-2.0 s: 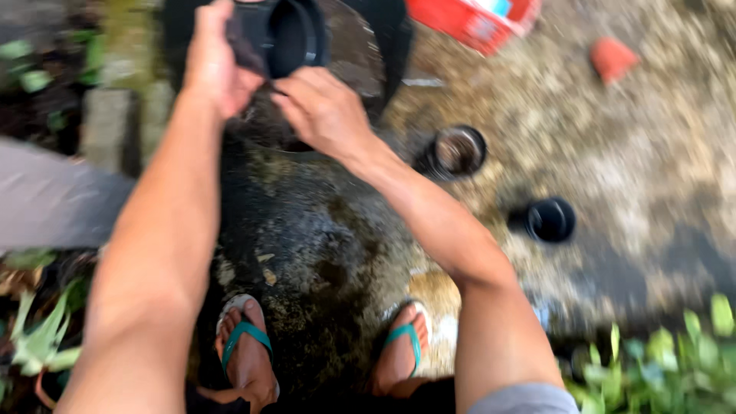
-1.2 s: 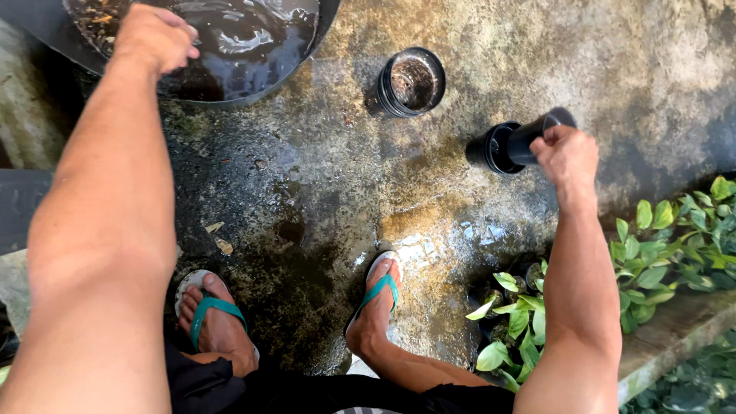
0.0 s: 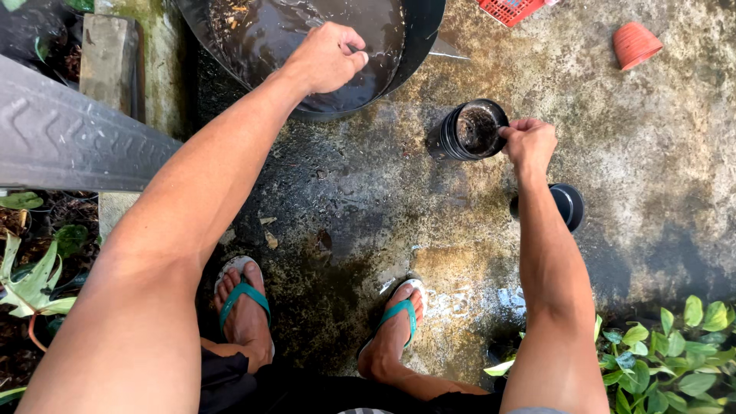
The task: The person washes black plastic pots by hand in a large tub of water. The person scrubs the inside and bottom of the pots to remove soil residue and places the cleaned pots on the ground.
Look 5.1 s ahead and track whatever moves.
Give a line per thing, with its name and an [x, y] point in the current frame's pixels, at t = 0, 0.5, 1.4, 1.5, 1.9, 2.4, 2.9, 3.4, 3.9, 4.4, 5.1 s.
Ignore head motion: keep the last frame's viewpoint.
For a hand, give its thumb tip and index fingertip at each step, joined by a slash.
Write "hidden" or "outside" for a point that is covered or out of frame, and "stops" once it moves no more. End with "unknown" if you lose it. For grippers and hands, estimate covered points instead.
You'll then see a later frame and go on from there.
small black plastic pot: [478, 128] [487, 41] outside outside outside [313, 11] [311, 42] [303, 44] [321, 45] [311, 48] [308, 13]
left hand: [363, 57]/[359, 45] [401, 18]/[402, 20] outside outside outside outside outside/[309, 15] outside/[306, 21] outside/[312, 16] outside/[315, 29] outside
right hand: [505, 129]/[509, 130] [520, 58]/[535, 60] [295, 114]/[280, 22] [321, 105]/[295, 21] [318, 112]/[289, 55] [344, 99]/[317, 58] [365, 89]/[342, 31] [335, 62]/[321, 37] [346, 102]/[321, 78] [357, 75]/[324, 39] [320, 66]/[313, 54]

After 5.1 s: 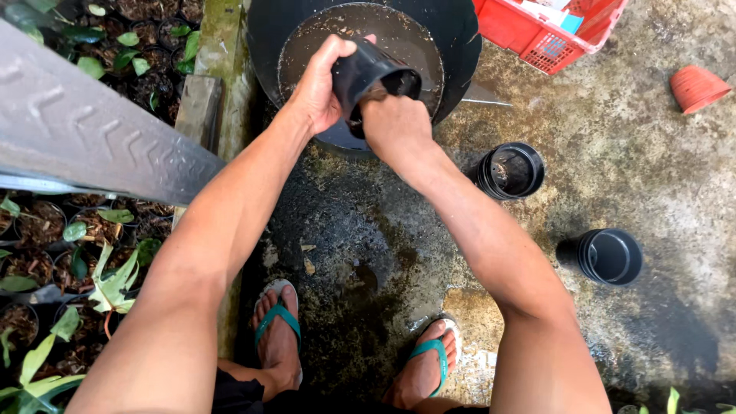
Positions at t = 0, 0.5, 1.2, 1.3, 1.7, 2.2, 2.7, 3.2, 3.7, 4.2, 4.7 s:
small black plastic pot: [375, 80] [383, 72] [380, 74] [381, 76] [378, 67] [366, 54] [377, 41] [364, 67] [364, 63] [366, 60] [376, 68]
left hand: [350, 45]/[375, 40] [343, 36]/[367, 47] [345, 36]/[364, 55] [345, 38]/[364, 57] [342, 31]/[354, 48] [322, 21]/[335, 40] [319, 14]/[364, 24] [326, 20]/[348, 36] [318, 15]/[339, 25] [325, 20]/[346, 29] [346, 35]/[365, 37]
right hand: [381, 121]/[376, 111] [372, 89]/[367, 64] [366, 96]/[346, 89] [369, 101]/[352, 98] [363, 94]/[342, 85] [355, 92]/[332, 78] [363, 68]/[341, 22] [395, 72]/[373, 30] [402, 92]/[388, 65] [396, 92]/[371, 59] [375, 113]/[374, 107]

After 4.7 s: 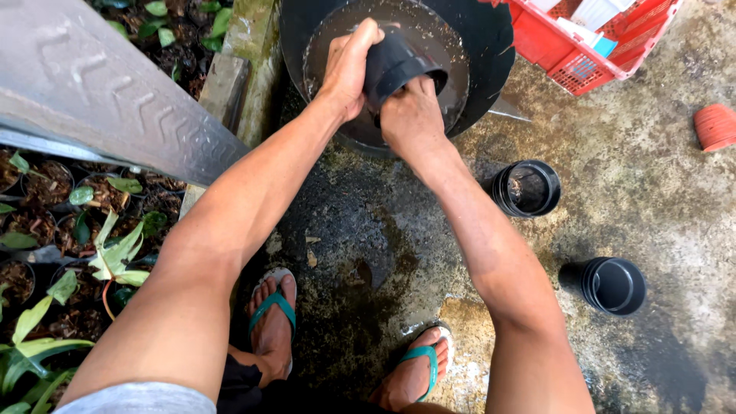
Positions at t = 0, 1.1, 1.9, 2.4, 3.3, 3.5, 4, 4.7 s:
small black plastic pot: [401, 69] [411, 71] [368, 71] [346, 153] [296, 278] [298, 269] [324, 191] [422, 117]
left hand: [377, 32]/[394, 37] [392, 36]/[419, 22] [333, 32]/[353, 45] [332, 92]/[355, 108] [297, 241]/[299, 232] [294, 234]/[301, 232] [307, 152]/[334, 164] [396, 76]/[425, 79]
right hand: [394, 114]/[393, 108] [394, 72]/[399, 51] [402, 50]/[404, 22] [304, 105]/[289, 86] [80, 205]/[97, 216] [85, 220]/[38, 213] [260, 142]/[250, 133] [407, 153]/[384, 138]

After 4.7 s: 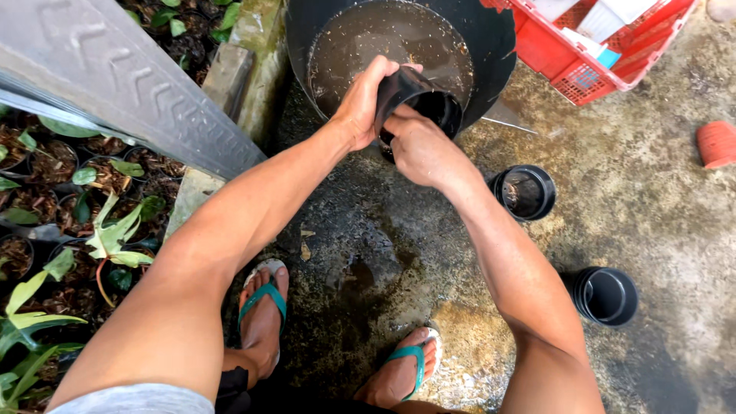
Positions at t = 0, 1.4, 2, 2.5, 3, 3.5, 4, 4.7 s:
small black plastic pot: [416, 107] [406, 85] [409, 95] [402, 105] [406, 107] [406, 110] [371, 54] [353, 59]
left hand: [391, 65]/[421, 70] [374, 43]/[388, 65] [378, 64]/[399, 83] [374, 70]/[385, 91] [385, 71]/[397, 85] [392, 70]/[401, 91] [362, 36]/[334, 49] [363, 55]/[320, 77]
right hand: [400, 143]/[378, 128] [478, 72]/[469, 77] [418, 82]/[412, 64] [376, 131]/[368, 125] [404, 126]/[397, 115] [408, 127]/[392, 117] [444, 71]/[446, 75] [426, 86]/[416, 84]

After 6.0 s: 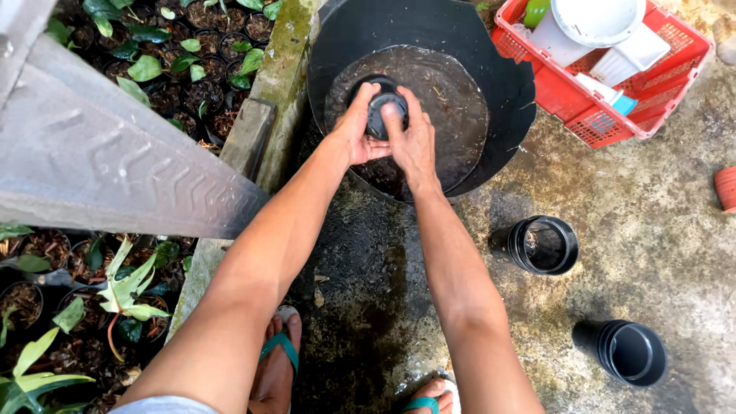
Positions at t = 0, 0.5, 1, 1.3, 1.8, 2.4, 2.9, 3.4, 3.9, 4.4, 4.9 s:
small black plastic pot: [384, 110] [390, 115] [389, 118] [387, 112] [391, 119] [366, 78] [381, 91] [406, 96] [386, 104] [413, 67] [419, 96]
left hand: [380, 87]/[392, 112] [388, 92]/[393, 121] [389, 91]/[398, 121] [381, 84]/[394, 116] [385, 89]/[401, 119] [375, 73]/[325, 83] [385, 82]/[358, 87] [405, 109]/[389, 61] [377, 65]/[377, 80] [398, 45]/[374, 44] [400, 53]/[401, 65]
right hand: [390, 111]/[404, 89] [398, 112]/[413, 90] [400, 112]/[412, 94] [404, 114]/[410, 90] [408, 117]/[416, 102] [450, 128]/[455, 117] [389, 87]/[395, 68] [424, 90]/[424, 95] [392, 131]/[395, 130] [398, 109]/[391, 112] [390, 159]/[391, 139]

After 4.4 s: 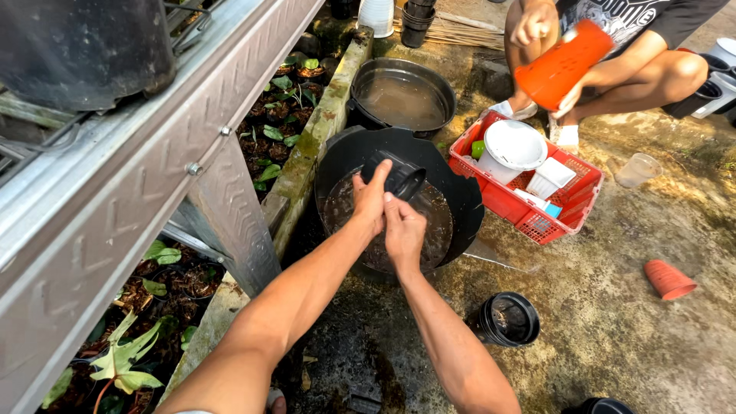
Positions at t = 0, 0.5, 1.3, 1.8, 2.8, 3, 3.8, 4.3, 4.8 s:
small black plastic pot: [397, 177] [401, 195] [405, 187] [412, 188] [412, 188] [407, 190] [408, 194] [408, 183] [416, 182]
left hand: [387, 165]/[370, 166] [387, 171]/[387, 180] [403, 172]/[373, 176] [406, 181]/[379, 176] [400, 167]/[391, 172] [398, 164]/[388, 177] [402, 166]/[375, 174] [397, 163]/[383, 170] [401, 165]/[394, 171]
right hand: [389, 200]/[384, 204] [384, 235]/[385, 220] [390, 231]/[390, 216] [399, 215]/[401, 202] [391, 216]/[396, 210] [393, 231]/[394, 218] [396, 229]/[393, 214] [392, 226]/[392, 212] [396, 205]/[399, 200]

